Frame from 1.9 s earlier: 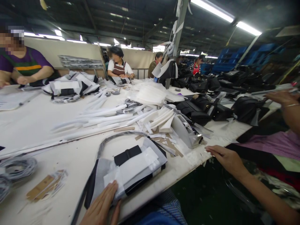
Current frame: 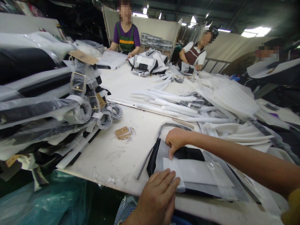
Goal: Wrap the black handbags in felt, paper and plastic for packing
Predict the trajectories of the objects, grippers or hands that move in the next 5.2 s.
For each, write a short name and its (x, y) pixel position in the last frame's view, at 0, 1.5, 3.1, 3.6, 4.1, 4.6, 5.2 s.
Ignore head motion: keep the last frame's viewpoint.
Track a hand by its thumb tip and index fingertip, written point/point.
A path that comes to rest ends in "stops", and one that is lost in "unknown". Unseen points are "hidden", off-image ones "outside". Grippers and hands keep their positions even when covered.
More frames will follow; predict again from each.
black handbag wrapped in white felt: (190, 167) (190, 167) (197, 172) (200, 171) (203, 169) hidden hidden
coiled strap with gold buckle in plastic: hidden hidden hidden hidden (214, 101) (261, 187) (251, 192)
piece of clear tape: (174, 170) (173, 163) hidden hidden hidden hidden hidden
left hand: (170, 195)/(181, 180) (169, 192)/(183, 181) (147, 146)/(148, 135) unknown
right hand: (170, 159)/(173, 148) (165, 146)/(165, 143) (239, 183)/(244, 159) (222, 120)/(216, 116) (215, 101)/(212, 102) (260, 215)/(242, 184) (241, 203)/(218, 172)

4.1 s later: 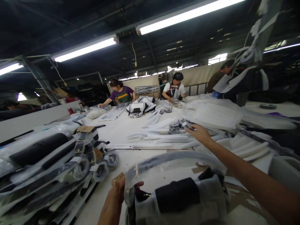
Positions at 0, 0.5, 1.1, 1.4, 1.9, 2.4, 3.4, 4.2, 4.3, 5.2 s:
black handbag wrapped in white felt: (177, 205) outside outside outside outside outside outside outside outside outside
coiled strap with gold buckle in plastic: (187, 126) (217, 211) (165, 210) (163, 216) outside (170, 200) (172, 212) outside outside outside
brown and white paper strip: hidden hidden hidden hidden hidden hidden outside outside outside (173, 204)
left hand: (114, 174)/(134, 169) (163, 174)/(158, 182) (195, 215)/(176, 181) (188, 211)/(172, 194) outside (165, 187)/(166, 180) (169, 201)/(170, 193) outside outside/(186, 224) outside/(150, 154)
right hand: (187, 126)/(188, 127) outside/(211, 214) (164, 224)/(167, 201) outside/(161, 211) outside (264, 222)/(267, 221) (287, 224)/outside outside outside outside

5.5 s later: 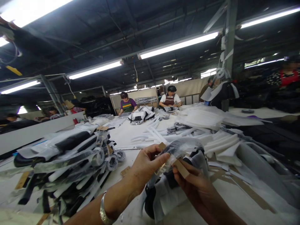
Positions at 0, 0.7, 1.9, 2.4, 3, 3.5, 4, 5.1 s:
black handbag wrapped in white felt: (172, 184) (178, 181) (176, 185) (176, 184) (175, 181) (175, 180) (175, 180) (177, 186)
brown and white paper strip: (174, 161) (172, 157) (173, 160) (167, 158) (166, 158) (165, 157) (168, 158) (176, 159)
piece of clear tape: hidden hidden hidden hidden hidden outside (239, 179) (176, 164)
left hand: (171, 154)/(168, 156) (170, 159)/(174, 152) (173, 162)/(172, 155) (176, 157)/(168, 151) (173, 156)/(165, 150) (172, 156)/(166, 151) (172, 159)/(168, 154) (174, 166)/(167, 150)
right hand: (182, 167)/(176, 159) (173, 161)/(171, 163) (178, 162)/(171, 163) (211, 162)/(203, 159) (297, 161)/(295, 168) outside (253, 187)/(248, 184) (181, 167)/(176, 171)

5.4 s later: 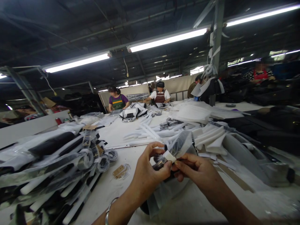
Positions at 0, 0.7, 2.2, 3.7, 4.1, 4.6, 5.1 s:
black handbag wrapped in white felt: (170, 181) (173, 179) (170, 172) stops
coiled strap with gold buckle in plastic: (164, 160) (163, 160) (161, 153) stops
brown and white paper strip: (169, 157) (168, 157) (166, 144) stops
brown hang tag with string: hidden hidden hidden (117, 162) (141, 159) (199, 187) (189, 189)
left hand: (169, 164)/(162, 148) (171, 162)/(163, 151) (133, 162)/(145, 155) (116, 149)/(115, 153) (141, 132)/(139, 140) (151, 151)/(152, 154) (164, 176)/(163, 173)
right hand: (174, 162)/(170, 162) (174, 158)/(174, 158) (191, 167)/(192, 157) (165, 164)/(162, 156) (139, 146)/(136, 126) (182, 172)/(178, 175) (164, 166)/(160, 164)

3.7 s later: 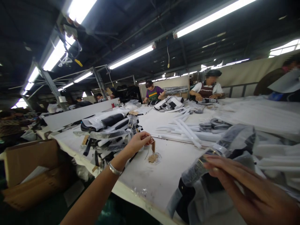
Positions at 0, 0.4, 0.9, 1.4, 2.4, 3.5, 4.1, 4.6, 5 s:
brown hang tag with string: (153, 148) (188, 155) outside (251, 222) (212, 208) (185, 176) (179, 188) (174, 197) (179, 221)
left hand: (154, 136)/(152, 140) (193, 126)/(186, 134) (195, 151)/(194, 154) (207, 185)/(204, 180) (176, 164)/(179, 162) (194, 185)/(191, 153) (180, 186)/(190, 175) (172, 195)/(164, 179) outside/(169, 212)
right hand: (216, 172)/(209, 162) (187, 141)/(182, 119) (242, 194)/(230, 193) (208, 173)/(202, 169) (222, 213)/(207, 201) (198, 176)/(183, 143) (201, 180)/(203, 151) (205, 179)/(202, 178) (195, 171)/(192, 168)

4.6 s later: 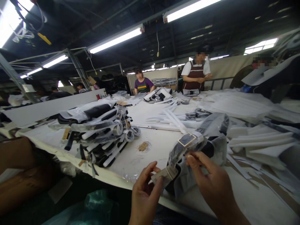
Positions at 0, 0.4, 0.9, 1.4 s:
black handbag wrapped in white felt: (201, 159) (201, 159) (201, 159) (191, 159)
coiled strap with gold buckle in plastic: (188, 141) (188, 141) (188, 141) (178, 137)
brown and white paper strip: (198, 136) (198, 136) (198, 136) (181, 133)
brown hang tag with string: (163, 177) (166, 196) (167, 186) (158, 170)
left hand: (161, 175)/(154, 163) (162, 200)/(158, 190) (170, 192)/(154, 166) (164, 167)/(161, 167)
right hand: (189, 158)/(186, 158) (181, 153)/(179, 151) (233, 156)/(236, 150) (219, 148)/(217, 145)

